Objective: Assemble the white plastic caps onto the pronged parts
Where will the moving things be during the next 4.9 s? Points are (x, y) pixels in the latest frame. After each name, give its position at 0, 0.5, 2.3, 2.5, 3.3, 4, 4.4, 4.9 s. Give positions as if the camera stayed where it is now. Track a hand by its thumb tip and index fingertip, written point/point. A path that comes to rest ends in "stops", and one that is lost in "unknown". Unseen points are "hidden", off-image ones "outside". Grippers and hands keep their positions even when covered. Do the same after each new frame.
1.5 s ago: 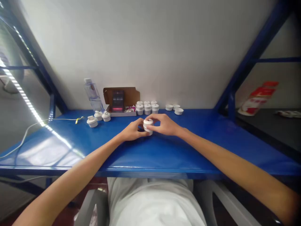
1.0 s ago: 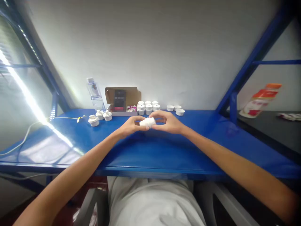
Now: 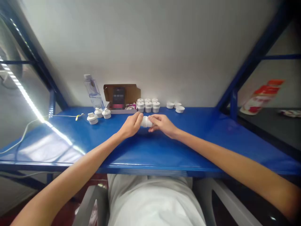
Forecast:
white pronged socket body: (144, 122) (146, 119) (162, 106) stops
white plastic cap: (150, 122) (154, 121) (162, 101) stops
white pronged socket body: (107, 114) (107, 114) hidden hidden (139, 121) (142, 120) (142, 120) (140, 129)
white plastic cap: (170, 105) (170, 105) hidden hidden (154, 120) (150, 120) (151, 120) (147, 123)
left hand: (143, 115)/(141, 122) (152, 124)/(149, 112) (114, 114)/(110, 109) (114, 115)/(112, 110) (145, 127)/(142, 117) (146, 121)/(144, 121) (148, 123)/(147, 114) (141, 111)/(143, 120)
right hand: (147, 118)/(145, 121) (151, 112)/(149, 122) (164, 105)/(166, 102) unknown

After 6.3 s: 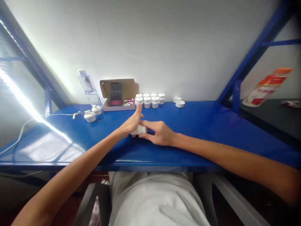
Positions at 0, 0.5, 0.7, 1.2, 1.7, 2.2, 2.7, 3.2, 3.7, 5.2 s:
white pronged socket body: (135, 131) (140, 116) (144, 119) (162, 105) stops
white plastic cap: (142, 129) (148, 115) (151, 116) (162, 99) stops
white pronged socket body: (90, 117) (90, 117) (90, 117) (90, 117) (85, 116) (99, 120) (141, 121) (142, 120) (142, 116) (139, 113)
white plastic cap: (180, 104) (180, 104) (180, 104) (180, 104) (177, 104) (167, 111) (149, 111) (144, 117) (149, 116) (144, 112)
left hand: (139, 104)/(145, 118) (144, 108)/(143, 115) (147, 114)/(144, 111) (143, 122)/(141, 121) (112, 108)/(106, 104) (109, 116)/(107, 111) (144, 124)/(145, 112) (147, 127)/(142, 114) (147, 124)/(144, 115) (136, 103)/(136, 117)
right hand: (141, 136)/(135, 124) (147, 117)/(147, 112) (150, 110)/(150, 116) (164, 106)/(166, 104) (175, 106)/(174, 102) (170, 107)/(167, 109) (153, 112)/(153, 109) (147, 122)/(145, 115) (149, 111)/(148, 118) (148, 121)/(144, 115)

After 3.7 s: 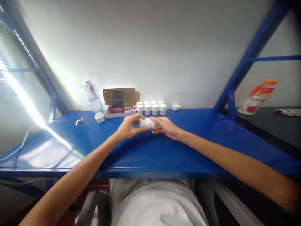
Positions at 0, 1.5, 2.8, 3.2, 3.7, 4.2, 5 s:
white pronged socket body: (144, 123) (141, 120) (147, 140) hidden hidden hidden (144, 122)
white plastic cap: (151, 124) (149, 121) (151, 121) (186, 208) (175, 196) (209, 195) (146, 116)
left hand: (149, 131)/(145, 121) (138, 110)/(138, 123) (148, 125)/(145, 125) (176, 212)/(172, 179) outside/(173, 203) (186, 202)/(180, 188) (149, 129)/(147, 118)
right hand: (150, 118)/(149, 125) (150, 128)/(146, 122) (149, 120)/(149, 120) (183, 204)/(170, 195) (176, 183)/(170, 183) (194, 148)/(174, 165) (144, 116)/(144, 113)

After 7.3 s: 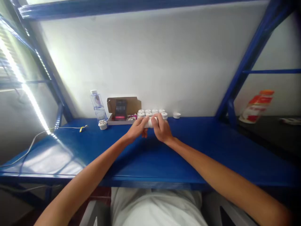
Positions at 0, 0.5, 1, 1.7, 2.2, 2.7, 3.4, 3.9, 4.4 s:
white pronged socket body: (147, 124) (148, 124) (148, 124) (147, 124) (151, 126) (155, 127) (169, 117) stops
white plastic cap: (152, 122) (151, 123) (151, 121) (151, 123) (149, 126) (158, 122) (169, 111) stops
white pronged socket body: (103, 125) (103, 125) (103, 125) (103, 125) (103, 125) (103, 125) (104, 125) (136, 130) (152, 131)
white plastic cap: (177, 116) (177, 116) (177, 116) (177, 116) (177, 116) (177, 116) (167, 120) (160, 124) (151, 126)
left hand: (150, 116)/(150, 124) (148, 118)/(148, 123) (138, 112)/(141, 118) (144, 118)/(142, 123) (144, 122)/(147, 131) (151, 126)/(149, 125) (107, 129)/(102, 125) (135, 133)/(133, 129) (153, 136)/(150, 126)
right hand: (152, 119)/(152, 120) (151, 117)/(151, 125) (156, 102)/(149, 110) (150, 114)/(147, 126) (149, 122)/(151, 127) (155, 118)/(158, 124) unknown

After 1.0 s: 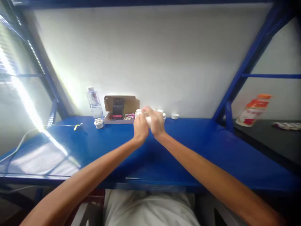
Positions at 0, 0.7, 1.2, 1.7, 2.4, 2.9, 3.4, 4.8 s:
white pronged socket body: (145, 123) (145, 123) (149, 125) (152, 127) (167, 116) stops
white plastic cap: (149, 121) (148, 122) (146, 126) (156, 122) (168, 111) stops
white pronged socket body: (99, 124) (99, 124) (99, 124) (99, 124) (100, 123) (133, 129) (149, 131) (146, 125)
white plastic cap: (175, 116) (175, 116) (175, 116) (175, 116) (165, 120) (158, 123) (149, 125) (153, 125)
left hand: (136, 111)/(139, 117) (142, 116)/(140, 122) (142, 121)/(145, 130) (149, 125)/(146, 124) (103, 127)/(99, 123) (132, 132)/(130, 128) (150, 135)/(148, 126) (150, 126)/(147, 122)
right hand: (155, 100)/(147, 109) (148, 113)/(145, 125) (146, 121)/(148, 126) (153, 118)/(156, 124) unknown

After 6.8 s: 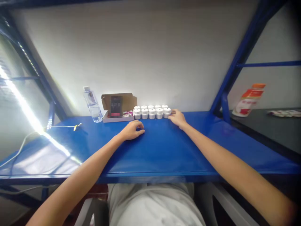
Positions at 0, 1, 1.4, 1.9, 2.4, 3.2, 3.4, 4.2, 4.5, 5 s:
white pronged socket body: hidden (166, 115) (166, 115) (166, 115) (166, 115) (166, 115) (166, 115) (155, 126) (151, 124) (156, 125)
white plastic cap: hidden (167, 110) (167, 110) (167, 110) (167, 110) (167, 110) (167, 110) (159, 123) (157, 122) (153, 120)
left hand: (145, 131)/(144, 130) (147, 134)/(145, 122) (147, 134)/(145, 123) (146, 129)/(142, 113) (142, 122)/(139, 115) (141, 126)/(141, 127) (140, 125)/(141, 123) (151, 135)/(149, 122) (149, 131)/(154, 124) (148, 131)/(159, 131)

